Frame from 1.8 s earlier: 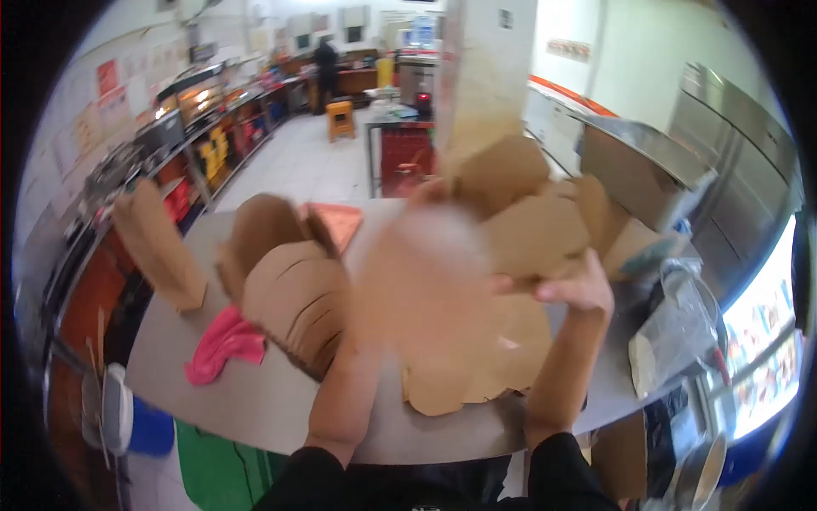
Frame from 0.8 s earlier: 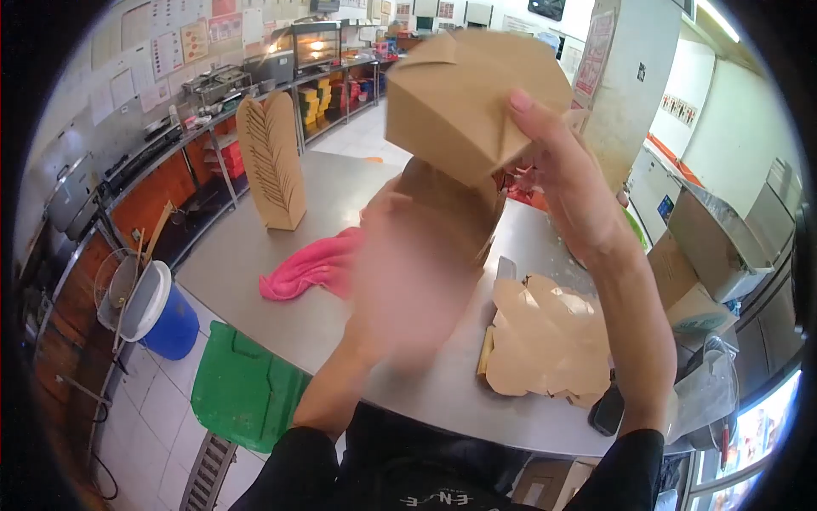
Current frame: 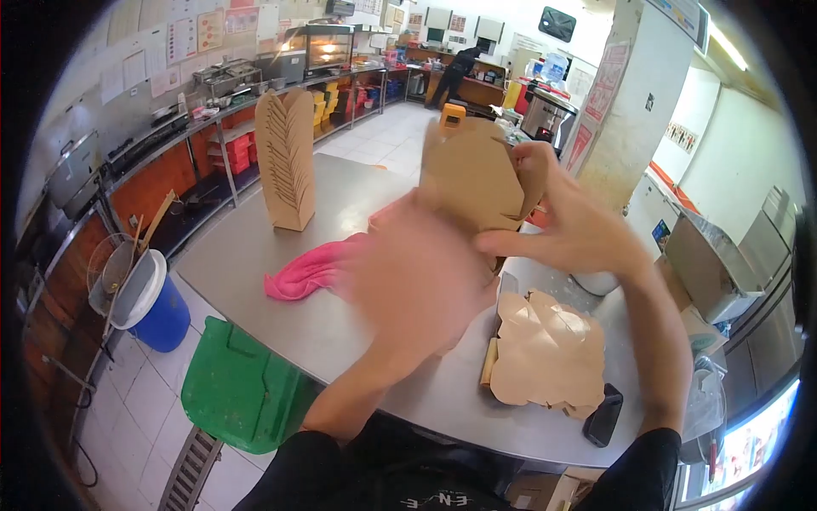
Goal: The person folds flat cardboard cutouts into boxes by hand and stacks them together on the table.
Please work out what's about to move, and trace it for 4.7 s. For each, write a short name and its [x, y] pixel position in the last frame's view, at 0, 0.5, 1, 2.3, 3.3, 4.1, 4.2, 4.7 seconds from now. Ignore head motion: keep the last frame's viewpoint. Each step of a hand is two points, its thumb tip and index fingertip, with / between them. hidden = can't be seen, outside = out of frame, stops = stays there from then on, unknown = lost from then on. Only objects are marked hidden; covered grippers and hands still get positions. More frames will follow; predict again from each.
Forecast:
folded brown cardboard box: [475, 181] [501, 225] [502, 203] hidden hidden hidden hidden hidden
stack of nested cardboard boxes: [440, 268] [479, 281] [479, 271] [488, 268] [452, 252] [450, 228] stops
brown cardboard box cutout: [549, 351] [549, 351] [549, 351] [549, 351] [559, 351] [574, 366] [576, 364] [566, 366]
left hand: [490, 281]/[438, 212] [500, 306]/[467, 220] [495, 314]/[456, 216] [481, 278]/[477, 217] [435, 335]/[424, 276] [511, 379]/[531, 368] [523, 378]/[538, 371] [559, 379]/[561, 374]
right hand: [491, 240]/[524, 146] [488, 205]/[479, 203] [501, 222]/[477, 225] [519, 265]/[558, 207] [521, 393]/[527, 381] [600, 390]/[606, 388] [603, 392]/[612, 388] [570, 392]/[596, 383]

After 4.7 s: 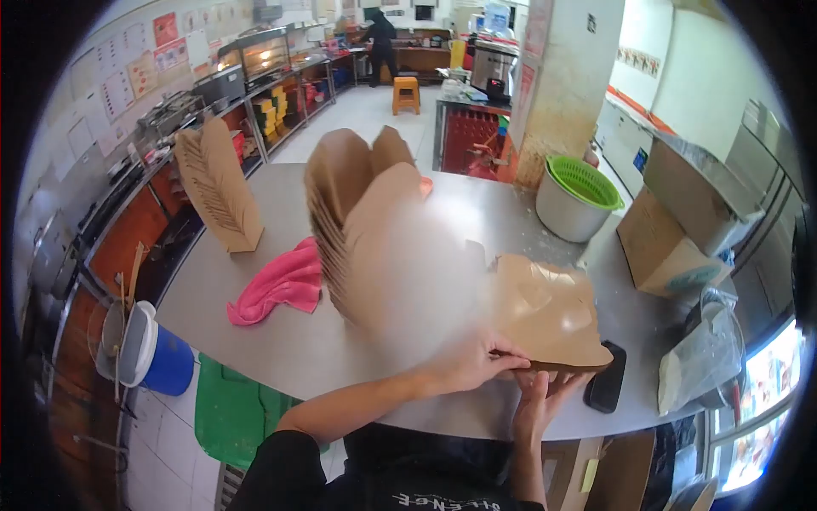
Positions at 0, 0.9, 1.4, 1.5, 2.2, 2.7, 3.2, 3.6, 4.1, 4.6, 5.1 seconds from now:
brown cardboard box cutout: [543, 339] [546, 222] [545, 221] [555, 222] [575, 237] [545, 219] [568, 224] [575, 214] [582, 229] [598, 230] [577, 139]
left hand: [525, 364]/[528, 357] [516, 224]/[508, 174] [536, 233]/[547, 199] [515, 208]/[516, 177] [529, 199]/[539, 186] [519, 177]/[529, 166] [542, 232]/[545, 206] [540, 211]/[546, 182] [543, 198]/[507, 184] [531, 192]/[529, 174] [526, 169]/[522, 153]
right hand: [546, 374]/[581, 353] [531, 257]/[569, 183] [549, 249]/[558, 206] [567, 228]/[582, 197] [593, 244]/[589, 229] [576, 229]/[566, 206] [618, 191]/[627, 185] [557, 218]/[582, 172] [586, 215]/[592, 203] [575, 246]/[581, 234] [567, 215]/[578, 218]

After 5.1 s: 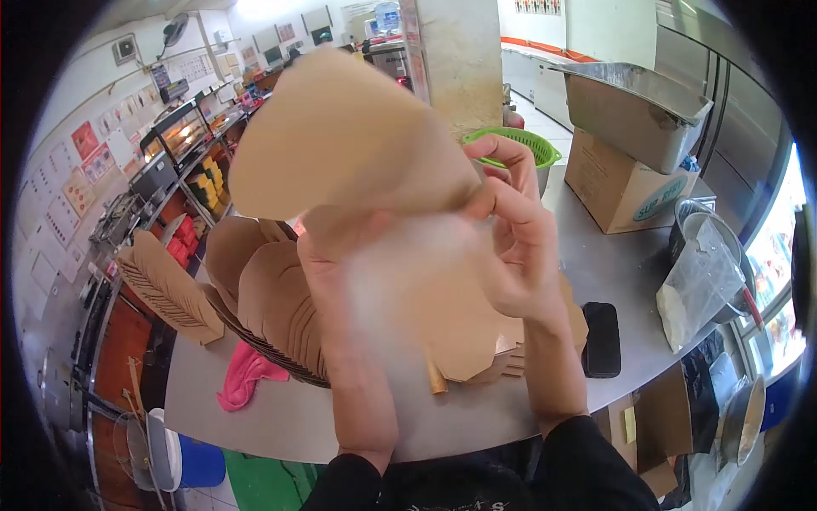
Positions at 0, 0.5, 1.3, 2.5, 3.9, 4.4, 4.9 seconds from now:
brown cardboard box cutout: [364, 160] [351, 182] [416, 207] [424, 196] [413, 260] [419, 271] [436, 279]
left hand: [365, 203]/[359, 185] [340, 220]/[338, 181] [450, 262]/[456, 232] [437, 234]/[422, 190] [389, 218]/[385, 204] [383, 221]/[398, 195] [446, 245]/[434, 224]
right hand: [435, 234]/[456, 228] [431, 240]/[447, 223] [472, 258]/[450, 207] [472, 223]/[471, 172] [476, 205]/[458, 185] [486, 243]/[457, 221] [467, 228]/[462, 201]

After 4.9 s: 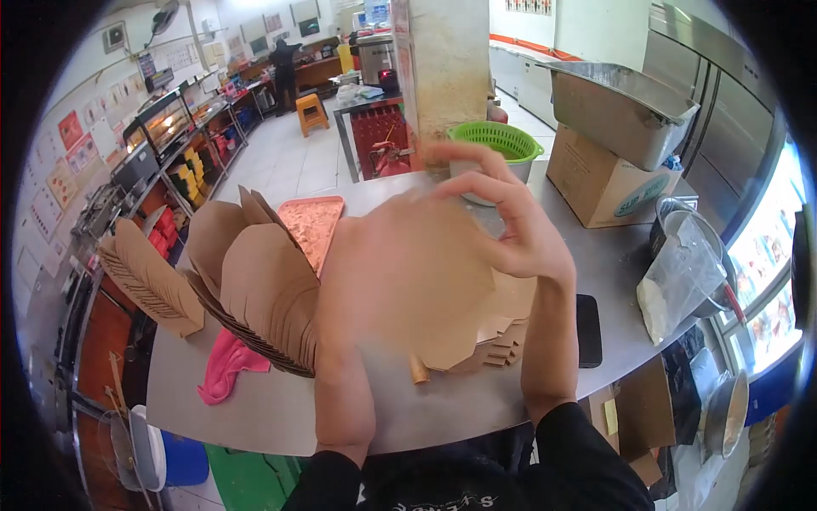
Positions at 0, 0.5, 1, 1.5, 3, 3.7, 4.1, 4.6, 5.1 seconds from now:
stack of nested cardboard boxes: [258, 284] [258, 284] [258, 284] [258, 284] [258, 284] [231, 343] [259, 346] [232, 360] [226, 346]
brown cardboard box cutout: [421, 262] [416, 223] [411, 247] [386, 172] [449, 202] [576, 147] [170, 208] [134, 308] [142, 306]
left hand: [432, 228]/[420, 208] [416, 223]/[406, 194] [366, 198]/[375, 181] [350, 211]/[339, 163] [444, 267]/[383, 155] [219, 340]/[93, 286] [242, 315]/[155, 269] [219, 328]/[137, 311] [218, 339]/[141, 313]
right hand: [453, 212]/[450, 185] [440, 206]/[444, 167] [444, 233]/[439, 218] [426, 209]/[452, 220] [467, 284]/[486, 149] [609, 216]/[620, 163] [138, 170]/[175, 159] [127, 324]/[142, 281] [93, 261]/[128, 286]

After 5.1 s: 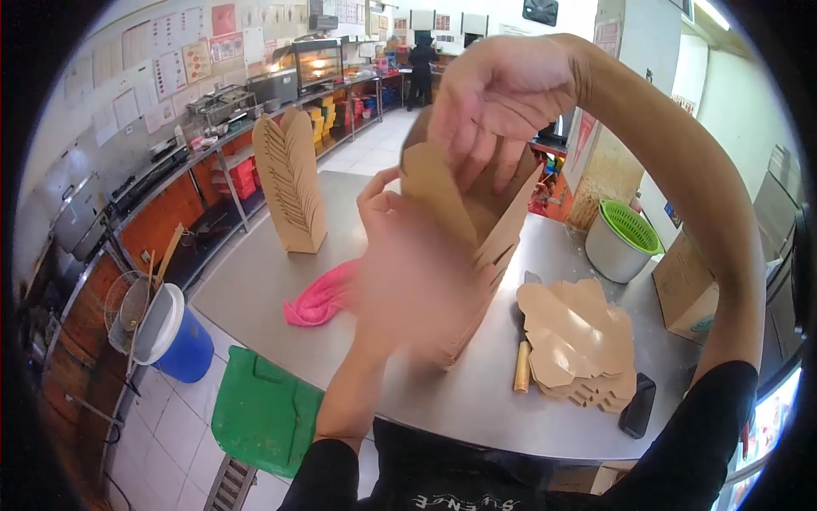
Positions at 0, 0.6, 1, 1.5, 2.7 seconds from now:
stack of nested cardboard boxes: [460, 275] [479, 256] [467, 268] [479, 272] [501, 267]
brown cardboard box cutout: [470, 192] [505, 196] [472, 206] hidden hidden
left hand: [489, 264]/[411, 196] [510, 280]/[440, 187] [505, 278]/[449, 181] [491, 258]/[447, 183] [496, 428]/[502, 396]
right hand: [459, 117]/[440, 165] [528, 235]/[474, 220] [511, 268]/[458, 252] [503, 234]/[523, 143] [569, 370]/[564, 354]

